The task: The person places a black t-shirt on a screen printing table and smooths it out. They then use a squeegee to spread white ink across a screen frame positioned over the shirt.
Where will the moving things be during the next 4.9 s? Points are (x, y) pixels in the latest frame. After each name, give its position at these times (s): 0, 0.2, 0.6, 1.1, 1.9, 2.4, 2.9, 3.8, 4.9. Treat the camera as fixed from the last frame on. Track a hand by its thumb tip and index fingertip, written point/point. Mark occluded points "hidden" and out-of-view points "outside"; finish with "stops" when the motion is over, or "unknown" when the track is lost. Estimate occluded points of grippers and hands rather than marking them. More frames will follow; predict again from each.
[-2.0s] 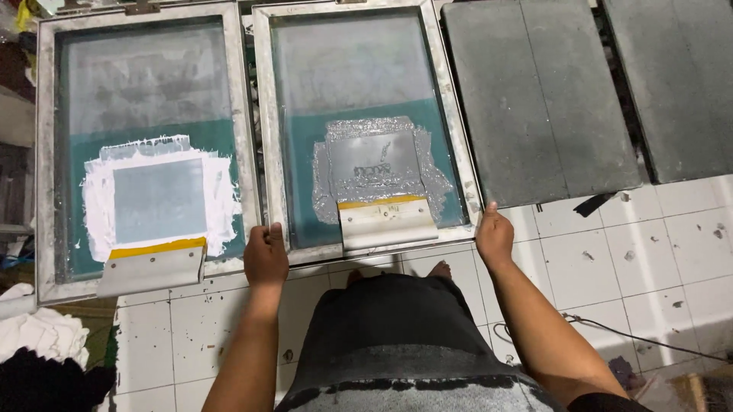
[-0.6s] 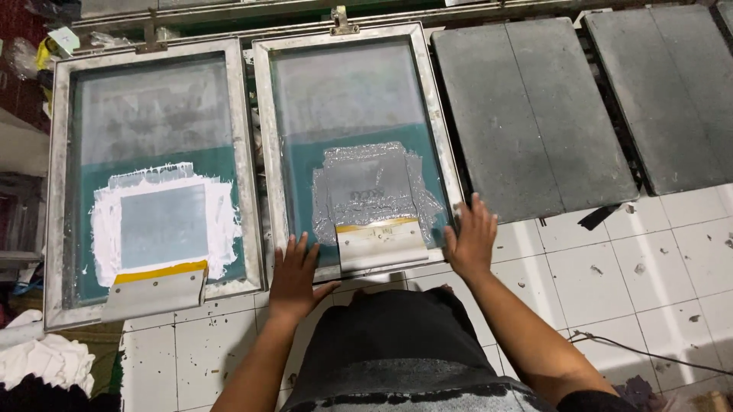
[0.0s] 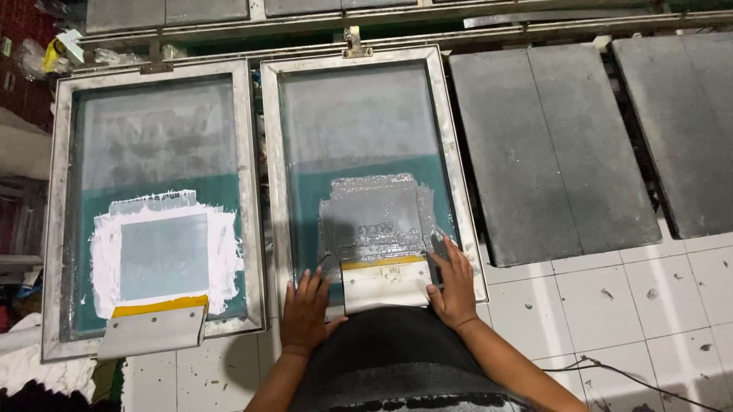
aluminum screen frame with gray ink: (364, 175) (365, 176) (372, 177) (373, 177) (379, 182) (368, 181) stops
left hand: (347, 317)/(328, 277) (348, 317)/(329, 277) (352, 313)/(330, 272) (292, 270)/(269, 259) (295, 285)/(294, 301) (292, 291)/(276, 289) (349, 306)/(329, 278) (241, 271)/(275, 240) (338, 298)/(313, 260)
right hand: (429, 286)/(430, 253) (426, 284)/(429, 251) (425, 283)/(429, 253) (480, 262)/(487, 246) (505, 256)/(494, 269) (495, 259)/(485, 272) (488, 256)/(482, 266) (474, 254)/(477, 246) (475, 254)/(478, 247)

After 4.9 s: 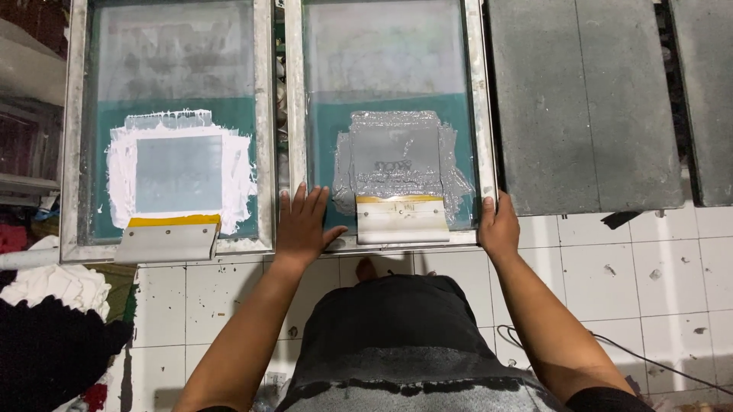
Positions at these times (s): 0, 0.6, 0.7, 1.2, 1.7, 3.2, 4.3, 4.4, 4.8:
left hand: (348, 229)/(326, 190) (338, 223)/(314, 186) (336, 225)/(311, 191) (330, 252)/(308, 218) (325, 270)/(314, 230) (332, 233)/(305, 204) (337, 257)/(315, 214) (336, 256)/(311, 212) (334, 256)/(306, 216)
right hand: (490, 197)/(493, 192) (490, 196)/(493, 192) (492, 196)/(493, 191) (491, 198)/(495, 193) (491, 198)/(496, 193) (492, 198)/(495, 194) (410, 255)/(408, 229) (406, 252)/(402, 226) (401, 245)/(401, 229)

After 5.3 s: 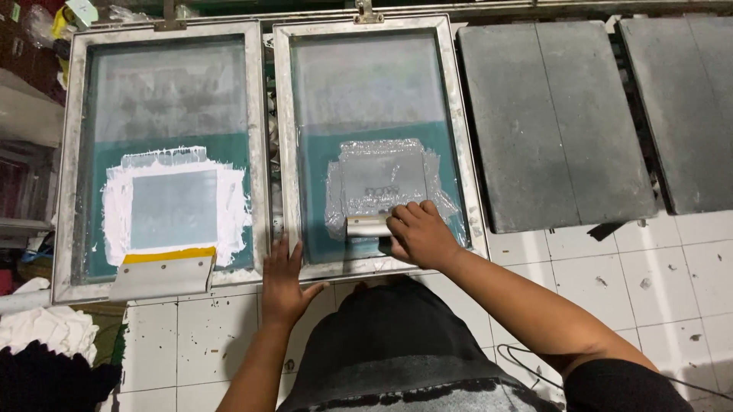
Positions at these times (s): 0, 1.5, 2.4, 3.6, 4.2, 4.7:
metal squeegee with yellow blade: (392, 224) (389, 197) (400, 200) (391, 201) (379, 207) (375, 206)
left hand: (329, 284)/(300, 242) (329, 212)/(302, 180) (384, 220)/(377, 186) (372, 209)/(377, 186) (354, 213)/(357, 197) (361, 208)/(355, 197)
right hand: (391, 239)/(397, 231) (394, 204)/(389, 192) (414, 81)/(439, 56) (379, 203)/(380, 193) (382, 216)/(389, 207) (390, 215)/(394, 207)

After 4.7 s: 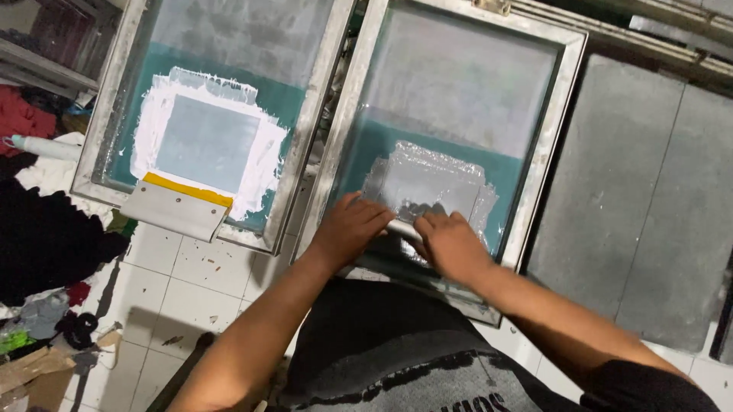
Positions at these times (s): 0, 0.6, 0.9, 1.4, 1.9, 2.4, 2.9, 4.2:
metal squeegee with yellow blade: (405, 229) (433, 167) (434, 170) (423, 230) (429, 229) (428, 227) (435, 213) (439, 213)
left hand: (390, 229)/(389, 216) (417, 163)/(415, 150) (421, 163)/(418, 160) (397, 233)/(398, 233) (314, 171)/(360, 164) (346, 191)/(342, 196) (337, 238)/(321, 206) (336, 243)/(322, 209)
right hand: (417, 245)/(425, 238) (441, 184)/(452, 172) (435, 186)/(448, 176) (420, 244)/(424, 240) (432, 241)/(439, 233) (429, 242)/(438, 233) (435, 228)/(444, 221) (435, 230)/(443, 219)

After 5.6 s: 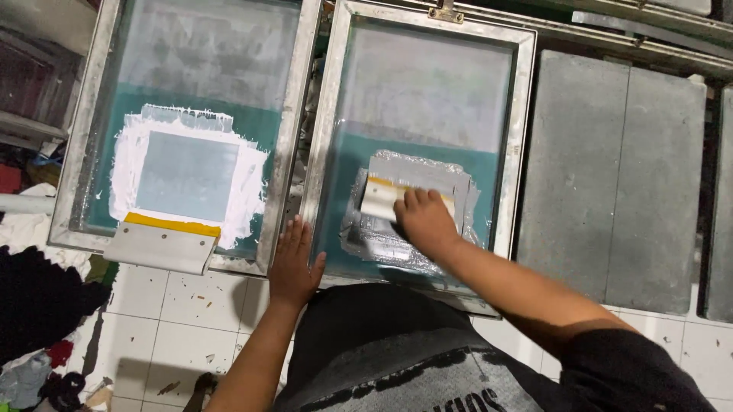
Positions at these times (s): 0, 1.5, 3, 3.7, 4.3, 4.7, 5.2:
metal squeegee with yellow blade: (409, 203) (416, 223) (415, 254) (417, 220) (419, 191) (408, 253) (419, 193)
right hand: (401, 216)/(402, 209) (409, 230)/(410, 227) (415, 257)/(416, 257) (409, 223)/(410, 223) (409, 201)/(412, 196) (406, 257)/(408, 256) (406, 207)/(413, 198)

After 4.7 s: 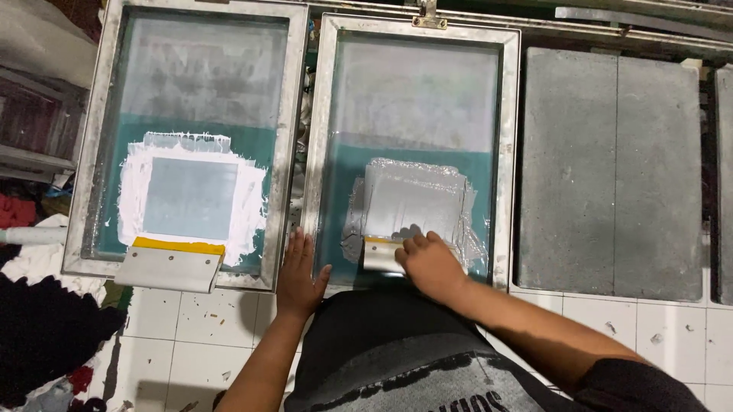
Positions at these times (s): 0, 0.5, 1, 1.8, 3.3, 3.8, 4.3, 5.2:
metal squeegee with yellow blade: (409, 257) (415, 198) (417, 245) (411, 254) (414, 207) (415, 195) (413, 188) (412, 186)
left hand: (331, 265)/(311, 236) (331, 265)/(310, 235) (331, 266)/(308, 237) (332, 266)/(310, 237) (384, 225)/(395, 205) (401, 207)/(395, 192) (401, 198)/(393, 182) (409, 195)/(397, 181)
right hand: (407, 262)/(409, 261) (403, 212)/(410, 203) (415, 245)/(419, 242) (401, 259)/(403, 255) (409, 208)/(409, 209) (429, 203)/(436, 197) (428, 198)/(430, 185) (425, 203)/(429, 187)

